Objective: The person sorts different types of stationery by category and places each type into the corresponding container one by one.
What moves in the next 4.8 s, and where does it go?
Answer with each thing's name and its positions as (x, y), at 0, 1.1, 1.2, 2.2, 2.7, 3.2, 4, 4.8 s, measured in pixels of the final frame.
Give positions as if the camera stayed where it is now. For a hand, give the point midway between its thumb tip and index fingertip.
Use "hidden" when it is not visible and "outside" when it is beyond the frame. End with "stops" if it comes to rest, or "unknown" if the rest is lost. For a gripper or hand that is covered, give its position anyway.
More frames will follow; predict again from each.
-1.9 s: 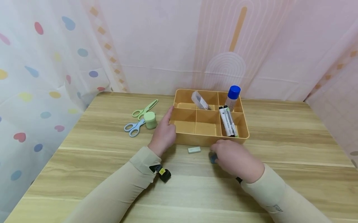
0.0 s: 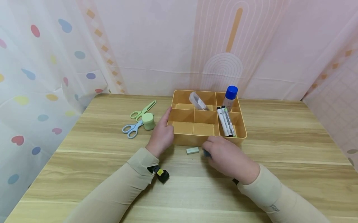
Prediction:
dark blue eraser: (207, 153) (207, 133) (207, 132) (205, 129) (205, 129) (206, 131) (208, 135) (208, 135)
right hand: (198, 154) (196, 134) (196, 133) (195, 130) (195, 129) (196, 128) (200, 133) (212, 148)

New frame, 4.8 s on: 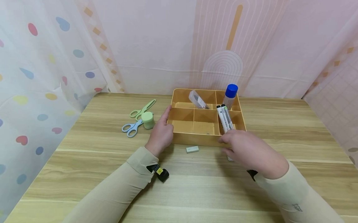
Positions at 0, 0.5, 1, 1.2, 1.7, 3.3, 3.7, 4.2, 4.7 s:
white eraser: (230, 159) (230, 159) (230, 159) (230, 159) (231, 157) hidden hidden hidden (221, 157)
right hand: (212, 147) (217, 153) (220, 155) (221, 156) (221, 157) (220, 155) (220, 156) (218, 156) (212, 154)

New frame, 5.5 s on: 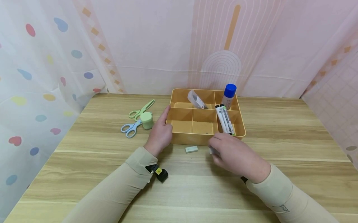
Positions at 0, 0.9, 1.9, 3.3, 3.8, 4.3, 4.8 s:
white eraser: (214, 151) (209, 140) (204, 128) (203, 127) (203, 127) (202, 127) (198, 129)
right hand: (203, 152) (200, 141) (194, 129) stops

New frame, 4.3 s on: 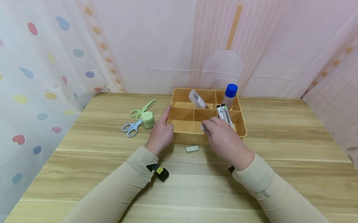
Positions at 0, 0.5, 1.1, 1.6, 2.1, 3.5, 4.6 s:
right hand: (194, 128) (195, 128) (190, 131) (180, 142) (178, 146) (179, 149) (185, 154)

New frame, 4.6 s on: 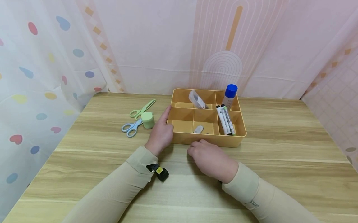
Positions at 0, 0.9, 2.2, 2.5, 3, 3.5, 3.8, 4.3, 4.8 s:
pale green eraser: hidden hidden (189, 152) (189, 150) (191, 143) (193, 138) (195, 135) (197, 130) (198, 129)
right hand: (185, 155) (185, 155) (183, 150) (182, 148) (183, 143) (185, 139) (186, 135) (189, 130) (190, 129)

